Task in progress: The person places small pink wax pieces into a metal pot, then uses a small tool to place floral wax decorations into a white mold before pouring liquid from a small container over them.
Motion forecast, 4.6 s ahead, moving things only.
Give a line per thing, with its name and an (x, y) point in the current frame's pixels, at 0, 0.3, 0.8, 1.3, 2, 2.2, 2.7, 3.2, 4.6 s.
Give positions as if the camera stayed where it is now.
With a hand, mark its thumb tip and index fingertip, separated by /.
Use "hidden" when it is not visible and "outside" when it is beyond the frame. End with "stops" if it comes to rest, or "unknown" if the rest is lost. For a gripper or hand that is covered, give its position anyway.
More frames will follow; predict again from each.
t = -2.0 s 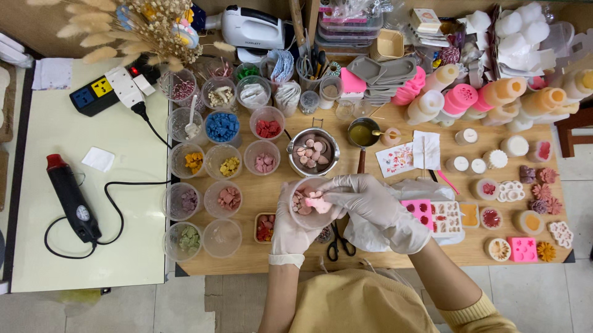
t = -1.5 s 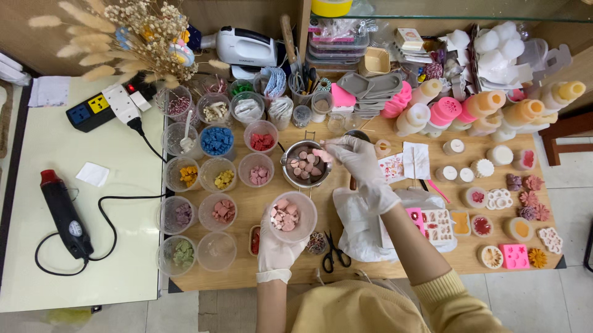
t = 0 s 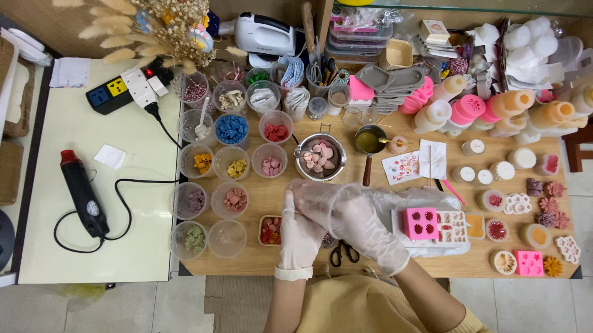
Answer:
clear plastic cup of pale pink wax pieces: (320, 203) (324, 201) (326, 223) (332, 228) (320, 230) (318, 234) (307, 235) (275, 243) (266, 196)
left hand: (287, 192)/(311, 186) (300, 194)/(293, 190) (300, 215)/(289, 202) (295, 209)/(300, 197) (290, 212)/(300, 206) (288, 219)/(308, 217) (291, 232)/(304, 222) (273, 231)/(285, 219) (256, 195)/(267, 189)
right hand: (309, 215)/(303, 197) (315, 212)/(311, 186) (315, 233)/(309, 211) (318, 237)/(312, 203) (319, 241)/(312, 222) (318, 254)/(310, 230) (330, 175)/(337, 164) (335, 155)/(326, 141) (386, 195)/(382, 177)

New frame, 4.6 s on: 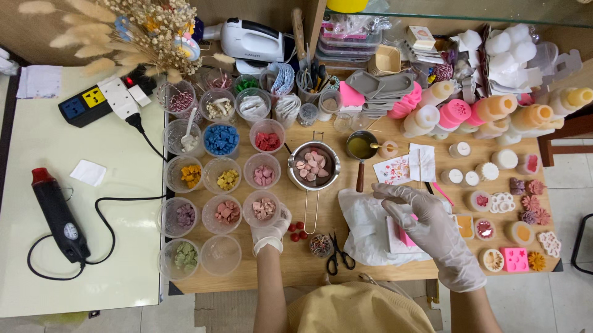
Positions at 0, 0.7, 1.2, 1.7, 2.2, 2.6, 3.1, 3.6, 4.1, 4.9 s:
thick pink four-cavity silicone mold: (408, 233) (408, 233) (408, 233) (408, 233) (408, 233) (408, 233) (408, 233) (414, 236) (422, 241) (425, 239)
left hand: (251, 207)/(262, 200) (258, 214)/(268, 203) (251, 236)/(261, 220) (257, 256)/(271, 244) (295, 242)/(304, 236) (341, 252)/(345, 245) (347, 265)/(348, 255) (346, 269)/(345, 258) (347, 270)/(347, 261) (350, 273)/(350, 263)
right hand: (386, 207)/(381, 188) (442, 186)/(439, 168) (513, 184)/(509, 170) (476, 197)/(478, 198) (482, 246)/(485, 234) (474, 279)/(489, 250) (435, 259)/(441, 211) (426, 257)/(407, 233) (425, 247)/(423, 241) (428, 247)/(425, 238)

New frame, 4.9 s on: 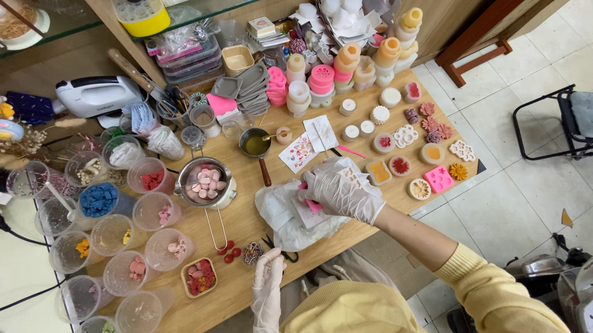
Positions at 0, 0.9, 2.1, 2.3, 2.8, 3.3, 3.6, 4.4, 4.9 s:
thick pink four-cavity silicone mold: (314, 195) (374, 178) (395, 204) (391, 203) (389, 204) (396, 203) stops
left hand: (278, 262)/(279, 252) (291, 257)/(292, 248) (300, 257)/(300, 248) (298, 257)/(298, 248) (299, 260)/(299, 250) (297, 260)/(297, 250) (302, 257)/(303, 248) (302, 252)/(303, 245) (283, 247)/(283, 239)
right hand: (318, 201)/(311, 194) (383, 188)/(365, 177) (401, 214)/(386, 200) (395, 212)/(382, 202) (394, 215)/(382, 202) (411, 223)/(386, 197) (442, 216)/(433, 184) (333, 219)/(356, 170) (340, 191)/(362, 160)

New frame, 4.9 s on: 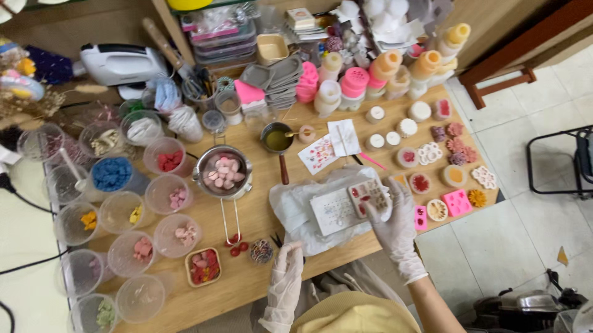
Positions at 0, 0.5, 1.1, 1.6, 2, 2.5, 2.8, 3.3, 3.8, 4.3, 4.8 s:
slim pink craft tool: (372, 161) (360, 165) (371, 165) (384, 165) (369, 190) hidden hidden hidden hidden hidden hidden
left hand: (298, 255)/(298, 246) (260, 271)/(257, 262) (345, 233)/(324, 203) (366, 227)/(335, 185) stops
right hand: (364, 205)/(392, 177) (366, 169)/(364, 161) (360, 164)/(362, 162) (390, 170)/(385, 167) (373, 195)/(370, 188) (364, 197)/(369, 192) (367, 200)/(367, 192) (363, 190)/(371, 188) (365, 201)/(360, 196) (364, 196)/(369, 191) (363, 200)/(365, 197)

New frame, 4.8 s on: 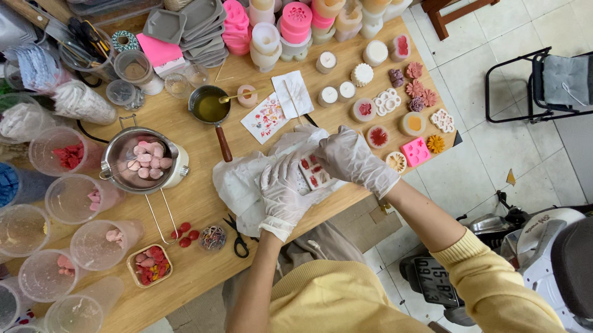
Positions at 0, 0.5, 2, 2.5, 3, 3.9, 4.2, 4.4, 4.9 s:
slim pink craft tool: hidden (325, 152) (215, 157) (175, 156) (183, 161) (328, 169) (321, 165) stops
left hand: (327, 191)/(296, 151) (325, 191)/(295, 152) (201, 207)/(172, 203) (179, 205)/(146, 191) (175, 205)/(141, 191) (320, 199)/(291, 163) (325, 194)/(294, 160) stops
right hand: (323, 163)/(326, 160) (326, 159)/(322, 153) (223, 159)/(219, 153) (195, 160)/(182, 152) (193, 164)/(187, 156) (339, 175)/(337, 166) (331, 172)/(325, 161) (332, 171)/(323, 160) (331, 173)/(326, 164)

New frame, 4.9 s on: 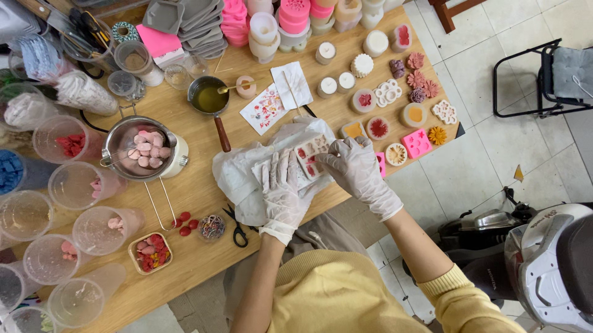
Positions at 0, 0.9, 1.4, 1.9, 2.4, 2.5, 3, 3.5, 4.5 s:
slim pink craft tool: (314, 159) (314, 159) (310, 163) (305, 160) (171, 127) (170, 127) (178, 129) (191, 124) (177, 133)
left hand: (318, 186)/(291, 151) (321, 185)/(289, 152) (318, 185)/(291, 152) (317, 187)/(290, 152) (312, 178)/(294, 153) (311, 178)/(294, 152) (316, 182)/(295, 155) (313, 179)/(295, 156) (151, 201)/(121, 191)
right hand: (326, 165)/(321, 157) (322, 165)/(322, 154) (320, 167)/(318, 158) (315, 164)/(315, 154) (182, 130)/(176, 123) (184, 126)/(174, 122) (201, 130)/(181, 122) (193, 127)/(190, 120) (186, 132)/(182, 128)

